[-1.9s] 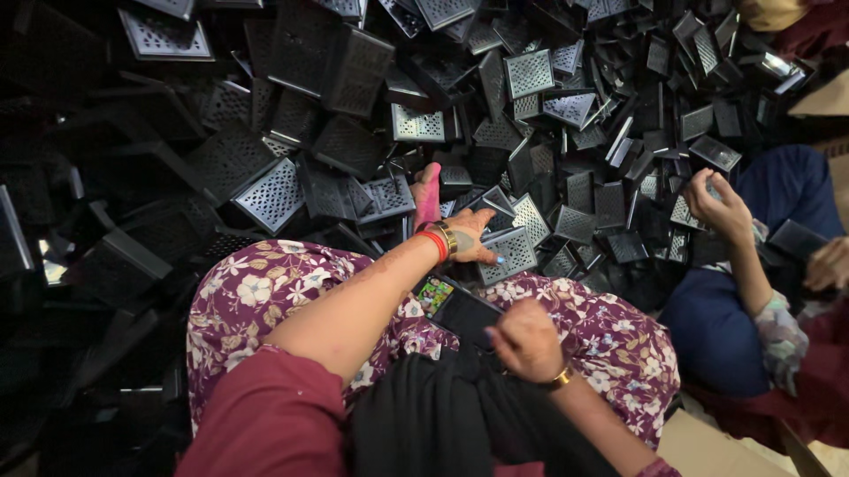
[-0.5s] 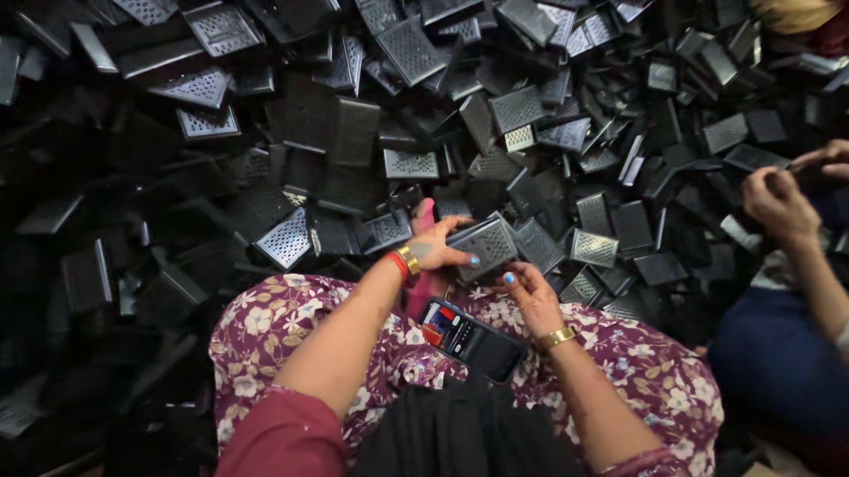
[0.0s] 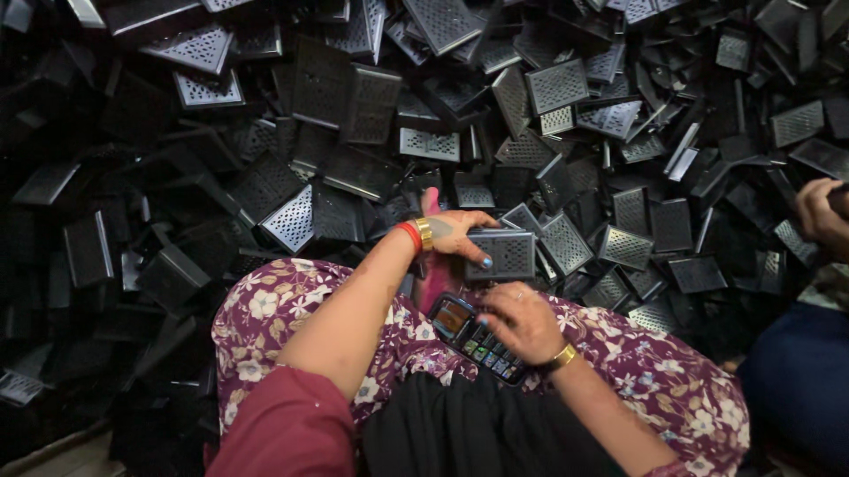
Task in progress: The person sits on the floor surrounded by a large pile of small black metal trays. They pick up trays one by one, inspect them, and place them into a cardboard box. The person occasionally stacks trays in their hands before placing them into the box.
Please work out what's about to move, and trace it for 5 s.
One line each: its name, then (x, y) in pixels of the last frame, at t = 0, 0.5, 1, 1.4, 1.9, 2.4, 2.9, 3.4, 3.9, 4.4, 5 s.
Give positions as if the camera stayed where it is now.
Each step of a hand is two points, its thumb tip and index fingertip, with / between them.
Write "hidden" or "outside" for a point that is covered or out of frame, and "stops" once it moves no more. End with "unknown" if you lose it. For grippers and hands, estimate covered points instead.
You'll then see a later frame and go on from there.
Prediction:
black perforated tray: (500, 254) (503, 261) (500, 256) (467, 257) (467, 257) (467, 257) (467, 257) (467, 257) (467, 257) hidden hidden
black perforated tray: hidden hidden hidden (546, 238) (521, 231) (568, 226) (490, 258) (491, 271) (487, 256) (502, 275) hidden
black perforated tray: hidden hidden hidden hidden (418, 138) (393, 85) (470, 249) (482, 268) (485, 262) (499, 279) hidden
left hand: (484, 265)/(496, 223) (492, 273)/(505, 232) (485, 256)/(492, 213) (416, 173)/(420, 150) (428, 179)/(438, 161) (436, 144)/(438, 141) (469, 276)/(462, 216) (481, 287)/(480, 234) (476, 261)/(469, 239) (431, 269)/(434, 204) (414, 132)/(424, 97)
right hand: (483, 321)/(487, 304) (462, 352)/(455, 311) (548, 288)/(538, 300) (534, 268)/(567, 230) (519, 258)/(536, 221) (558, 240)/(585, 218) (508, 278)/(495, 250) (507, 287)/(494, 262) (506, 274)/(510, 252) (524, 269)/(516, 249) (513, 250)/(519, 232)

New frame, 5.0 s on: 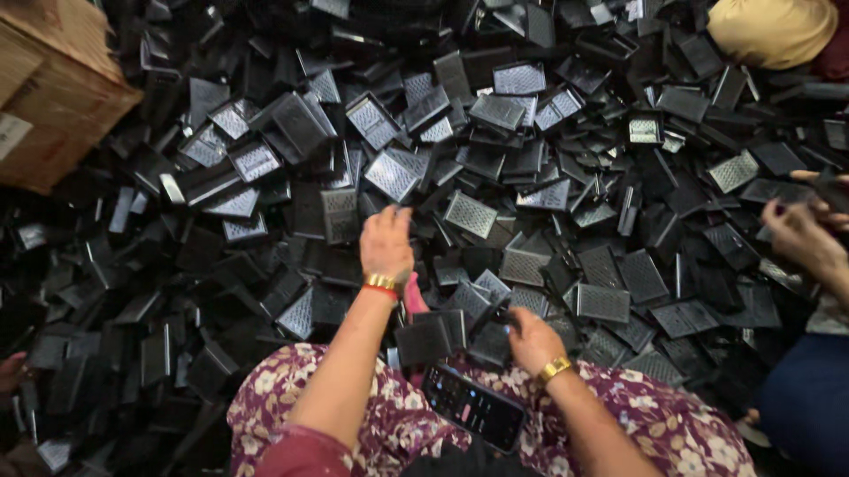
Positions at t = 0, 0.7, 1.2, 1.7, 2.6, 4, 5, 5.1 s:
black perforated tray: (494, 338) (537, 324) (538, 294) (509, 288) (491, 294) (524, 302) (475, 296) (467, 291)
black perforated tray: hidden hidden (448, 236) (486, 287) (472, 293) hidden hidden hidden
left hand: (399, 238)/(403, 211) (489, 251)/(501, 233) (459, 245)/(441, 231) (496, 309)/(478, 279) (495, 301)/(461, 277) (393, 223)/(403, 186) (458, 287)/(451, 279) (451, 289)/(442, 279)
right hand: (509, 328)/(512, 310) (559, 293)/(554, 293) (552, 290)/(547, 271) (515, 304)/(510, 278) (501, 326)/(506, 287) (538, 287)/(524, 286) (476, 329)/(483, 288) (475, 329)/(484, 294)

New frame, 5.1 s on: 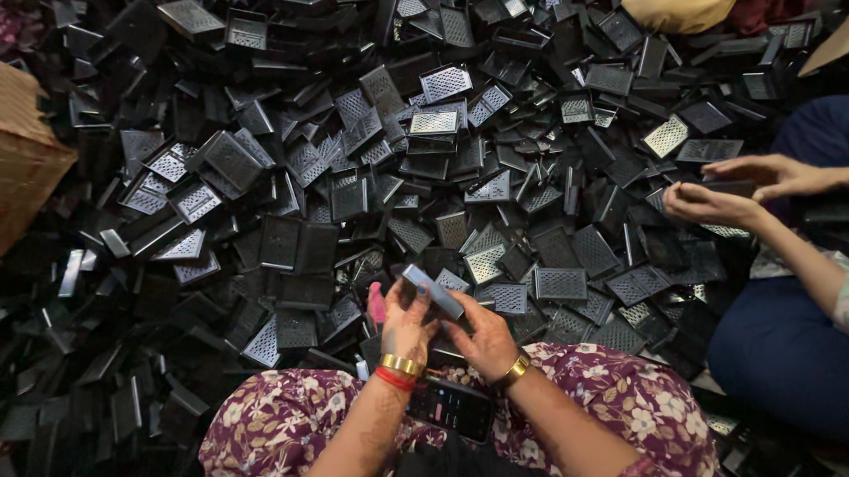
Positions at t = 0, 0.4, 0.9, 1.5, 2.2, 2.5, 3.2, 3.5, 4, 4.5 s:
black perforated tray: (432, 291) (459, 310) (459, 341) (459, 341) hidden hidden hidden hidden hidden hidden
black perforated tray: (422, 297) (459, 316) (459, 346) (459, 346) hidden hidden hidden hidden hidden hidden
black perforated tray: hidden hidden (408, 246) (489, 292) (446, 295) (450, 307) (439, 306) (470, 321) (452, 340) (452, 340)
black perforated tray: hidden hidden hidden (311, 245) (422, 299) (431, 309) (439, 314) (470, 326) (451, 344) (451, 344)
left hand: (419, 292)/(412, 283) (394, 257)/(380, 238) (424, 269)/(384, 231) (310, 256)/(295, 240) (443, 333)/(419, 267) (441, 350)/(434, 282) (427, 317)/(423, 306) (376, 292)/(360, 276) (401, 314)/(399, 307) (415, 247)/(415, 240)
right hand: (447, 326)/(450, 291) (475, 307)/(476, 290) (468, 312)/(484, 268) (498, 292)/(477, 263) (455, 338)/(447, 293) (452, 347)/(446, 314) (467, 319)/(472, 293) (482, 304)/(484, 291) (444, 342)/(457, 286) (498, 286)/(501, 281)

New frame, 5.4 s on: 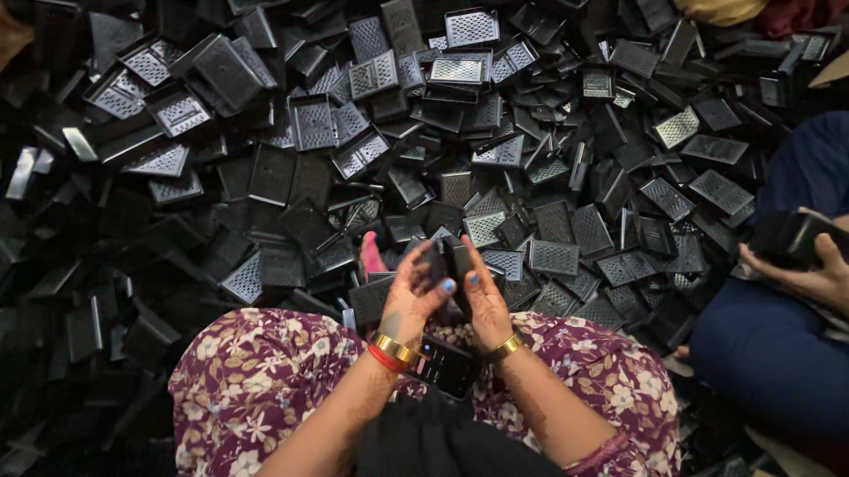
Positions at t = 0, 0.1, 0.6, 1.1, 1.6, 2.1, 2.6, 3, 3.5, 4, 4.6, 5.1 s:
black perforated tray: (459, 272) (450, 264) (450, 280) (444, 270) (464, 278) (433, 284) (441, 295) (457, 274) (438, 288) hidden hidden hidden
black perforated tray: (435, 268) (433, 271) (437, 280) (435, 275) (435, 281) (424, 288) (442, 300) (455, 281) (437, 294) hidden hidden hidden
black perforated tray: hidden hidden hidden hidden hidden hidden hidden hidden (477, 282) (459, 288) (444, 272) (425, 270)
black perforated tray: hidden hidden hidden hidden hidden hidden hidden (281, 209) (358, 201) (371, 190) (417, 270) (412, 271)
left hand: (452, 287)/(428, 244) (457, 292)/(432, 249) (441, 290)/(419, 249) (446, 294)/(430, 257) (436, 293)/(430, 266) (424, 284)/(413, 267) (414, 283)/(403, 271) (286, 207)/(282, 193) (378, 209)/(382, 200) (357, 213)/(353, 200) (434, 289)/(409, 257) (424, 281)/(401, 242)
right hand: (469, 277)/(464, 243) (464, 283)/(458, 246) (471, 281)/(458, 251) (457, 295)/(453, 261) (485, 280)/(474, 254) (445, 307)/(438, 277) (462, 289)/(463, 262) (468, 282)/(478, 262) (493, 263)/(475, 238) (481, 270)/(470, 244) (454, 290)/(453, 248) (437, 301)/(432, 256)

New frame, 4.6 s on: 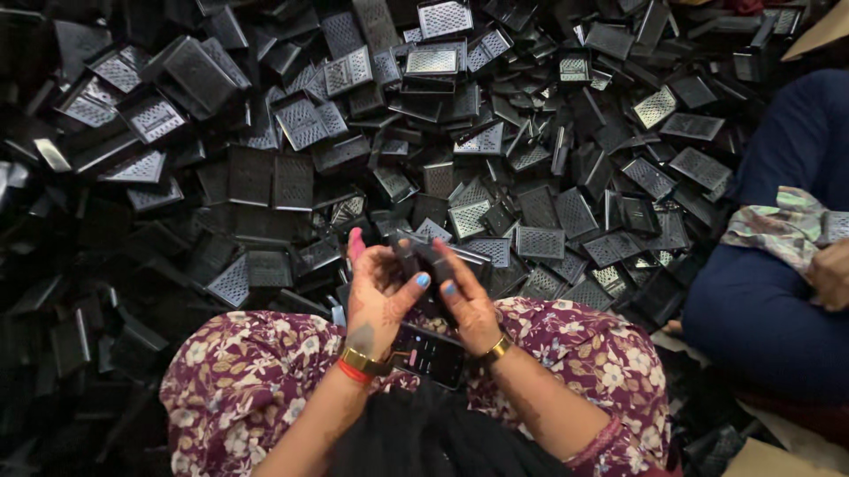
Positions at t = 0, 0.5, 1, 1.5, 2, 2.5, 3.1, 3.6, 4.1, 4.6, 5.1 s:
black perforated tray: (435, 265) (417, 264) (409, 269) (429, 262) (437, 299) (436, 292) (433, 283) (433, 283) (433, 283) hidden hidden
black perforated tray: (409, 265) (403, 267) (407, 276) (426, 269) (437, 304) (436, 298) (433, 288) (433, 288) (433, 288) hidden hidden
black perforated tray: hidden hidden hidden hidden hidden (433, 263) (504, 231) (509, 231) (498, 238) (462, 246) (447, 248)
left hand: (425, 282)/(400, 253) (415, 275)/(390, 238) (382, 261)/(384, 245) (388, 269)/(379, 258) (357, 200)/(348, 170) (417, 284)/(416, 280) (436, 374)/(444, 345) (398, 277)/(393, 250) (388, 206)/(385, 185) (403, 241)/(391, 222) (439, 265)/(409, 227)
right hand: (446, 282)/(442, 241) (429, 294)/(422, 250) (428, 293)/(433, 253) (453, 264)/(463, 235) (459, 274)/(468, 257) (434, 290)/(459, 230) (493, 233)/(525, 201) (503, 232)/(533, 207) (509, 231)/(509, 223) (475, 243)/(460, 233) (460, 261)/(452, 236)

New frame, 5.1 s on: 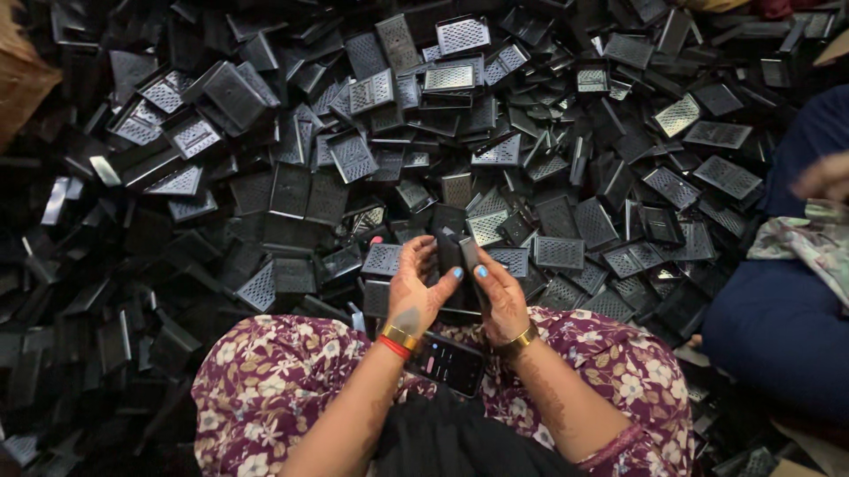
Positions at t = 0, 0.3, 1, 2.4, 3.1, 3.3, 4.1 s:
black perforated tray: (468, 258) (457, 253) (439, 286) (438, 290) (438, 290) (438, 290) hidden
black perforated tray: (447, 254) (446, 258) (437, 292) (438, 294) (438, 294) (438, 294) hidden
black perforated tray: hidden hidden hidden (476, 253) (454, 272) (450, 262) (442, 231)
black perforated tray: hidden hidden hidden hidden (432, 166) (433, 167) (419, 250)
left hand: (460, 275)/(431, 238) (458, 272)/(425, 238) (413, 263)/(411, 268) (424, 168)/(426, 160) (409, 197)/(435, 171) (415, 191)/(428, 170) (429, 260)/(422, 241)
right hand: (482, 271)/(473, 247) (477, 272)/(470, 243) (458, 285)/(459, 266) (489, 259)/(500, 231) (482, 261)/(479, 250) (473, 270)/(469, 258) (461, 259)/(456, 233)

